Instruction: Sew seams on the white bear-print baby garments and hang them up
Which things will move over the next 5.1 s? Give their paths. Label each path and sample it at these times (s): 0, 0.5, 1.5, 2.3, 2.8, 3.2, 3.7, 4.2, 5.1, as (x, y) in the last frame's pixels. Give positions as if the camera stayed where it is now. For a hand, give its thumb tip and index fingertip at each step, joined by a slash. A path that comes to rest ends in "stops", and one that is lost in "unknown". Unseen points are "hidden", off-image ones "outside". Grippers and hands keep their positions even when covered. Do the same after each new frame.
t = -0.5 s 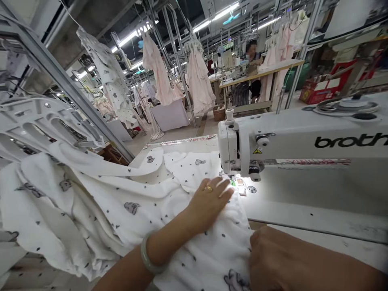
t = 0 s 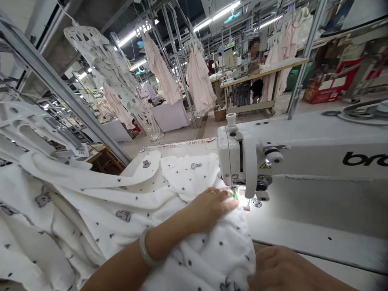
white bear-print baby garment: (167, 206) (165, 204) (166, 202) (165, 204) (165, 199) (165, 198) (166, 198) (166, 201) (169, 198)
left hand: (222, 209)/(238, 205) (218, 207)/(233, 204) (227, 207)/(232, 203) (220, 202)/(214, 206) (221, 199)/(232, 194) (225, 200)/(229, 195) (226, 211)/(221, 217) (231, 191)/(217, 206) (235, 223)/(236, 219)

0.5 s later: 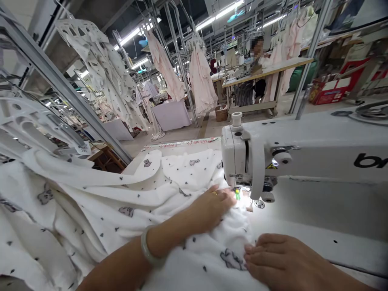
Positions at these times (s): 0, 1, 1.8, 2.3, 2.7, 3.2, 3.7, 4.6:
left hand: (221, 208)/(236, 205) (229, 207)/(235, 204) (223, 203)/(216, 207) (223, 199)/(234, 195) (228, 201)/(232, 196) (230, 212)/(224, 218) (235, 192)/(220, 207) (239, 224)/(240, 220)

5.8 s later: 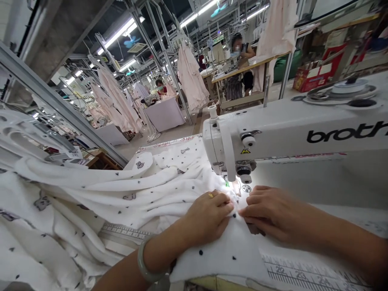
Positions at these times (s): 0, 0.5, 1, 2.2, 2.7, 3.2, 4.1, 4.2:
white bear-print baby garment: (167, 192) (165, 188) (163, 186) (160, 181) (156, 180) stops
left hand: (228, 214)/(235, 211) (225, 202)/(230, 199) (227, 202)/(228, 191) (226, 216)/(227, 212) (218, 200)/(219, 202) (225, 209)/(228, 208) (225, 202)/(228, 200) (225, 202)/(228, 199)
right hand: (244, 214)/(252, 226) (240, 202)/(227, 196) (240, 205)/(231, 197) (241, 239)/(243, 248) (240, 224)/(232, 224) (240, 226)/(235, 229) (241, 207)/(231, 208) (239, 209)/(234, 211)

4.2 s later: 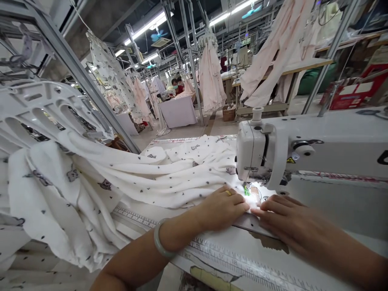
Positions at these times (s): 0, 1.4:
left hand: (243, 209)/(246, 208) (235, 199)/(243, 192)
right hand: (263, 220)/(254, 221) (263, 214)/(250, 198)

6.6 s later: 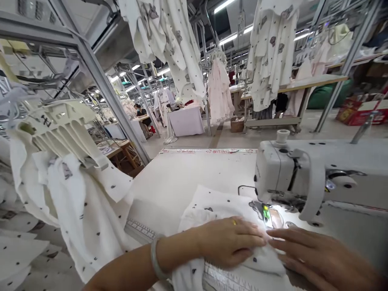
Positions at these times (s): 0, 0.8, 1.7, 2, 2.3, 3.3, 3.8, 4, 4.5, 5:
white bear-print garment panel with ruffle: (221, 222) (217, 219) (215, 217) (214, 210) (212, 212) (209, 207) (203, 220) (193, 231) (210, 271) (215, 256)
left hand: (254, 254)/(266, 247) (258, 231)/(272, 230) (252, 227)/(269, 228) (249, 217)/(266, 222) (249, 221)/(265, 232) (245, 210)/(263, 215) (240, 202)/(255, 205) (223, 179)/(230, 176) outside/(239, 267) (225, 234)/(210, 203)

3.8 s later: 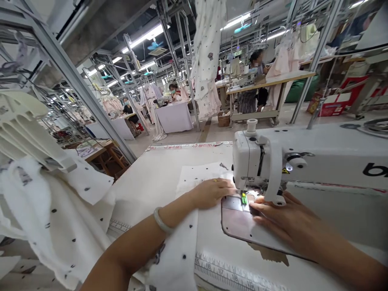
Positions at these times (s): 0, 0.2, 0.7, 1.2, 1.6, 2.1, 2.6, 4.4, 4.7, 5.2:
white bear-print garment panel with ruffle: (188, 212) (180, 224) (192, 258) (198, 244) (204, 235) (205, 236) (205, 238) (202, 230) stops
left hand: (222, 191)/(235, 192) (207, 171)/(214, 168) (221, 281)/(219, 250) (207, 222)/(195, 195) (240, 225)/(234, 215) (247, 231)/(242, 208) (250, 217)/(236, 208) (232, 214)/(247, 212) (234, 213)/(247, 211) (230, 213)/(247, 217)
right hand: (257, 217)/(249, 210) (258, 213)/(249, 206) (256, 222)/(252, 222) (251, 262)/(240, 246) (252, 237)/(254, 239) (247, 224)/(254, 234) (246, 230)/(256, 237) (259, 216)/(246, 214) (259, 218)/(248, 217) (261, 221)/(252, 221)

